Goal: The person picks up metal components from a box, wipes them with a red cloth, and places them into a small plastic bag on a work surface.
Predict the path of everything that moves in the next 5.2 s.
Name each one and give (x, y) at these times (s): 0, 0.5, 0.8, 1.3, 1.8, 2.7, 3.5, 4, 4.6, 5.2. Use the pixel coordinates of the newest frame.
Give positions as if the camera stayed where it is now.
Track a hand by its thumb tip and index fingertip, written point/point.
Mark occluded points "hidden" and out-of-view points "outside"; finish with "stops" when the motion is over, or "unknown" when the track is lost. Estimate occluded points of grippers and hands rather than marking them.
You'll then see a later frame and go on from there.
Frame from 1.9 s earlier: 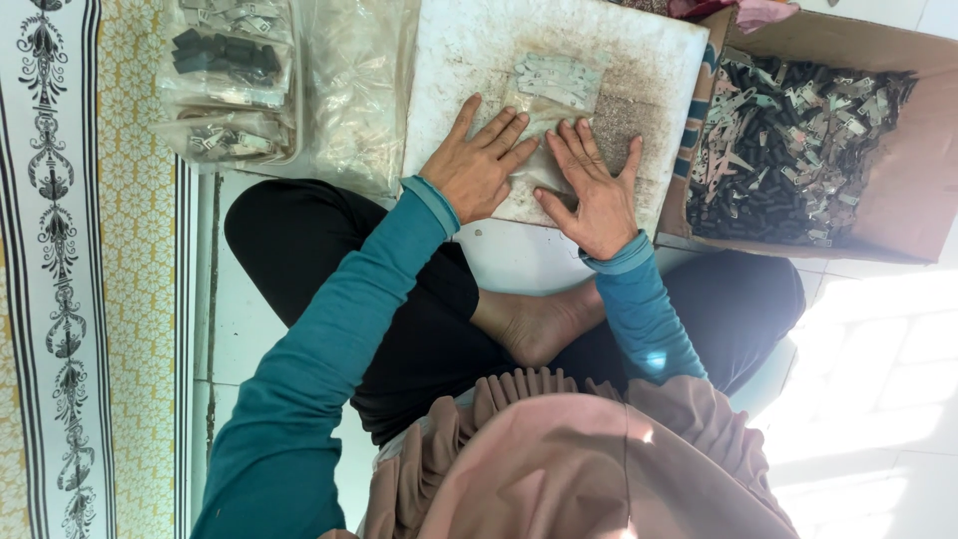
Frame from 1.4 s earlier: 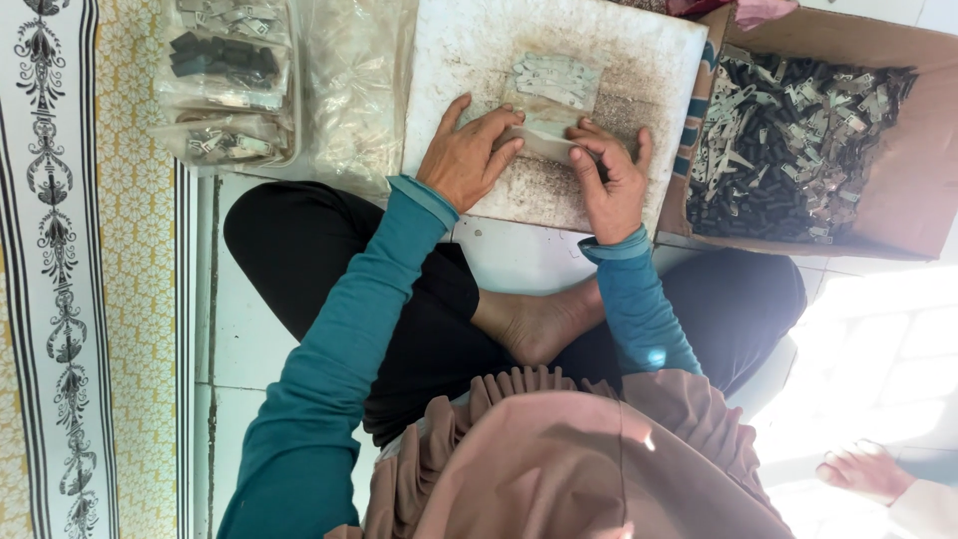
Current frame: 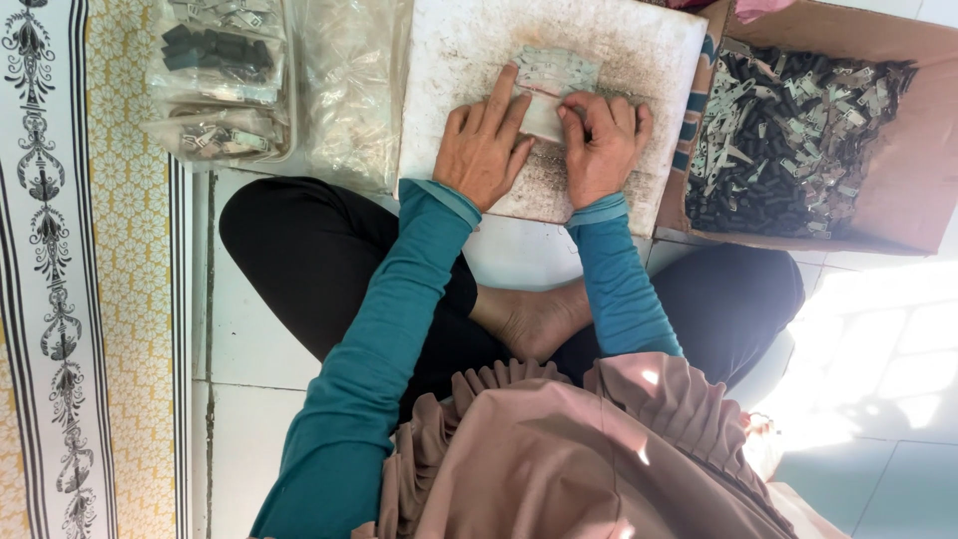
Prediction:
small clear plastic bag of metal parts: (551, 90) (550, 85) (550, 83) (554, 82) (553, 74) (552, 73) (557, 72) (555, 71) (560, 77) (560, 85)
left hand: (535, 138)/(526, 93) (538, 141)/(526, 96) (536, 141)/(545, 90) (526, 106)/(520, 115) (518, 96)/(514, 86) (525, 48)/(512, 52) (565, 108)/(559, 56) (563, 108)/(559, 55) (567, 117)/(568, 61) (565, 123)/(567, 69)
right hand: (565, 109)/(566, 108) (556, 106)/(564, 99) (537, 134)/(561, 101) (548, 132)/(561, 107) (587, 100)/(583, 104) (583, 74)/(585, 72) (566, 86)/(579, 45) (546, 103)/(569, 54) outside outside

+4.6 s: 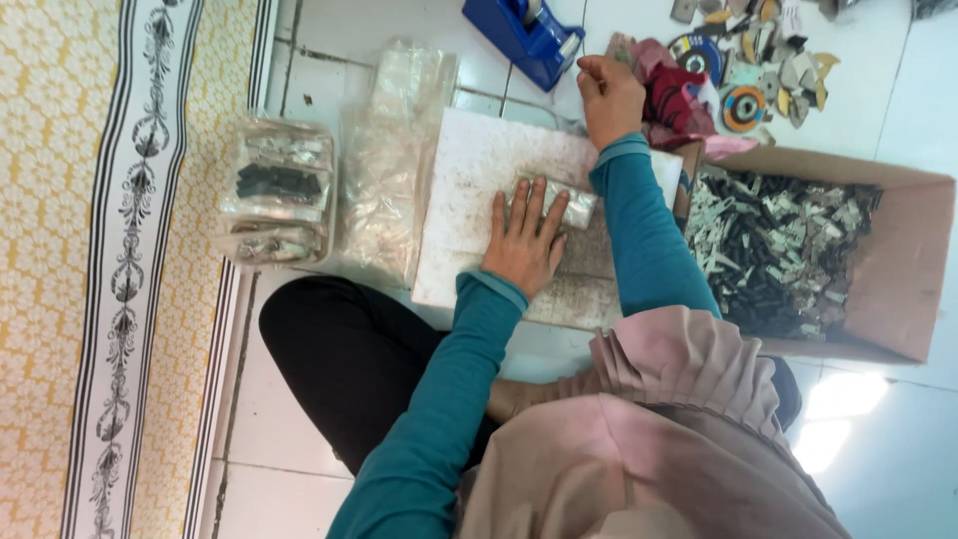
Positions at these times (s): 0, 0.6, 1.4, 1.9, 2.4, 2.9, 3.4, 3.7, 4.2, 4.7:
small clear plastic bag of metal parts: (560, 204) (562, 207) (565, 204) (566, 205) (568, 206) (557, 204) (551, 205) (551, 205) (560, 211) (568, 226)
strip of clear tape: hidden (567, 50) (573, 50) (572, 66) (587, 90) (568, 194) (563, 192) hidden hidden hidden
right hand: (584, 73)/(581, 62) (564, 52)/(567, 50) (572, 50)/(578, 53) (572, 73)/(579, 73) (588, 85)/(592, 82) (569, 193)/(569, 189) (566, 190)/(573, 184) (563, 190)/(597, 172) (599, 179)/(603, 175) (590, 217)/(606, 191)

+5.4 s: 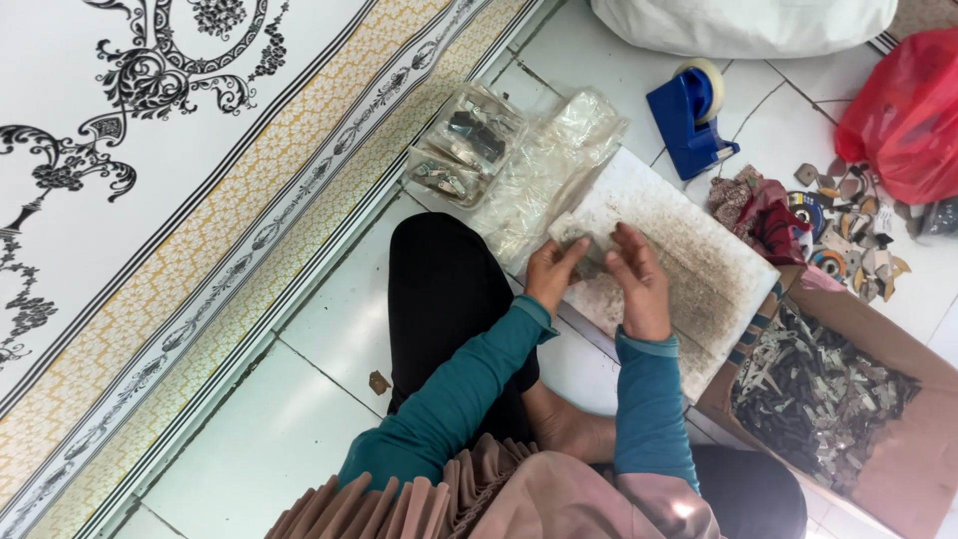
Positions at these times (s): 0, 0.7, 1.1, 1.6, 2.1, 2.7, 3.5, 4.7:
small clear plastic bag of metal parts: (587, 249) (499, 168) (499, 102) (498, 105) (511, 111) (497, 118) stops
red and pink cloth: (769, 219) (769, 219) (769, 219) (769, 219) (769, 219) (769, 219) (783, 229) (810, 333)
left hand: (588, 241)/(583, 247) (493, 139)/(491, 143) (485, 81)/(473, 88) (475, 88)/(465, 84) (490, 90)/(474, 80) (722, 195)/(729, 194) (761, 215)/(761, 223) (741, 291)/(802, 296)
right hand: (607, 252)/(623, 221) (530, 192)/(529, 171) (521, 161)/(520, 113) (522, 169)/(511, 119) (535, 175)/(532, 122) (754, 228)/(754, 213) (796, 219)/(800, 215) (775, 357)/(784, 330)

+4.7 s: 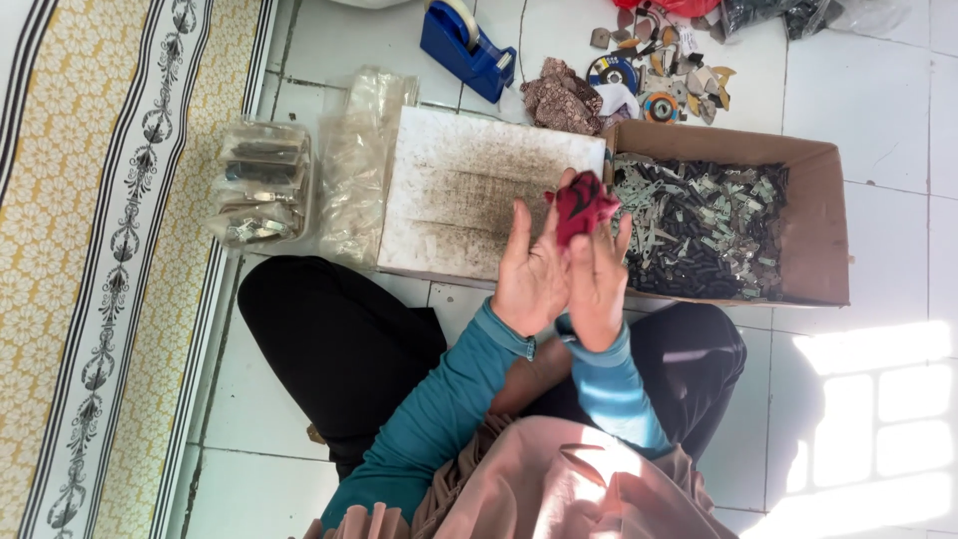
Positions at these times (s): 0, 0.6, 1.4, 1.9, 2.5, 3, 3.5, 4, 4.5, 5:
red and pink cloth: (582, 207) (543, 321) (552, 310) (544, 254) (529, 270) (505, 257) (498, 268) (495, 300) (490, 288) (533, 280)
left hand: (515, 201)/(574, 174) (441, 191)/(516, 154) (449, 214)/(527, 172) (524, 270)/(574, 235) (567, 298)/(584, 244) (520, 247)/(533, 213) (511, 247)/(506, 207) (496, 237)/(508, 222) (507, 255)/(520, 226) (507, 283)/(539, 288)
right hand: (562, 246)/(567, 214) (549, 363)/(547, 351) (530, 347)/(525, 337) (546, 299)/(559, 229) (597, 236)/(593, 182) (548, 292)/(552, 243) (521, 295)/(523, 263) (506, 306)/(499, 265) (499, 312)/(503, 268) (551, 274)/(554, 238)

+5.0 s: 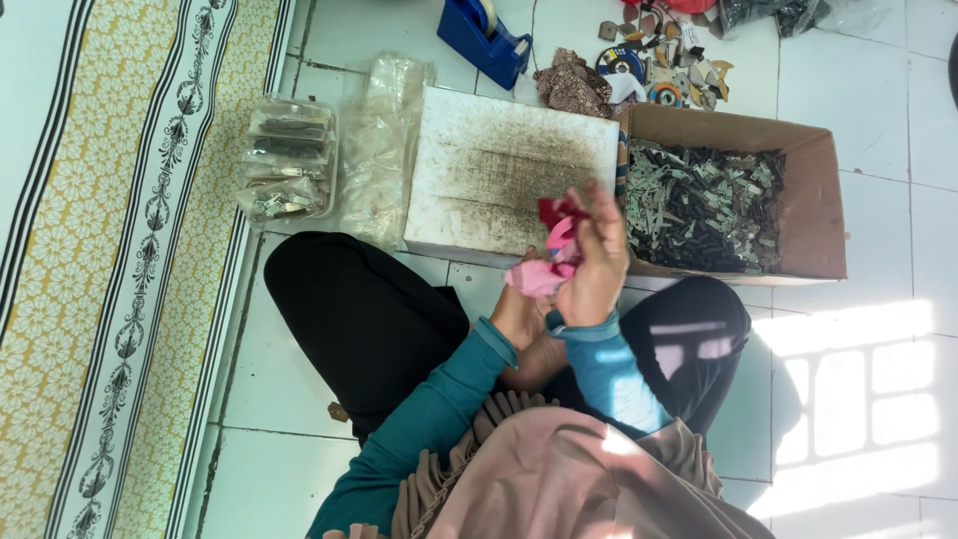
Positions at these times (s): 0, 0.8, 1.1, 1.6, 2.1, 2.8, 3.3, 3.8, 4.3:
red and pink cloth: (552, 247) (570, 209) (578, 193) (615, 181) (555, 185) (563, 98) stops
bunch of flat silver metal parts: hidden hidden hidden hidden hidden hidden (639, 184) (635, 191) (659, 174)
left hand: (528, 250)/(557, 257) (534, 220)/(557, 207) (567, 219)/(587, 195) (602, 218)/(611, 188) (567, 173)/(565, 158) (660, 124)/(669, 106) (613, 201)/(624, 178) (615, 205)/(632, 174) (652, 186)/(663, 161)
right hand: (582, 228)/(587, 191) (530, 272)/(531, 230) (608, 190)/(603, 162) (640, 168)/(614, 150) (574, 161)/(581, 153) (704, 128)/(709, 113) (639, 202)/(651, 182) (626, 209)/(638, 194) (652, 195)/(654, 179)

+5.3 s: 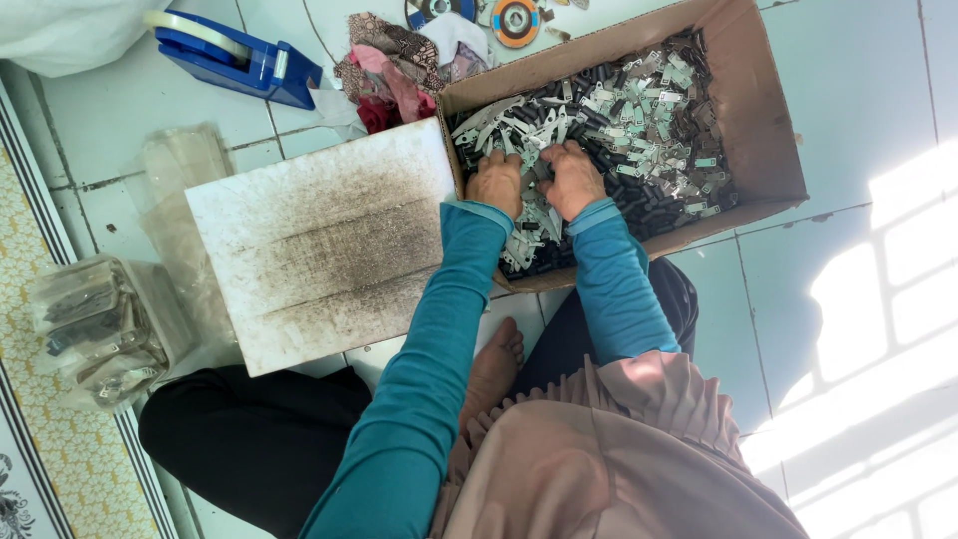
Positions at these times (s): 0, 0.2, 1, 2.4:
bunch of flat silver metal parts: (531, 162) (531, 165) (539, 142) (322, 240)
left hand: (513, 196)/(516, 165) (511, 191)/(517, 176) (509, 143)/(527, 113) (326, 273)/(303, 243)
right hand: (542, 184)/(544, 157) (540, 182)/(543, 166) (573, 128)/(562, 111) (321, 232)/(313, 207)

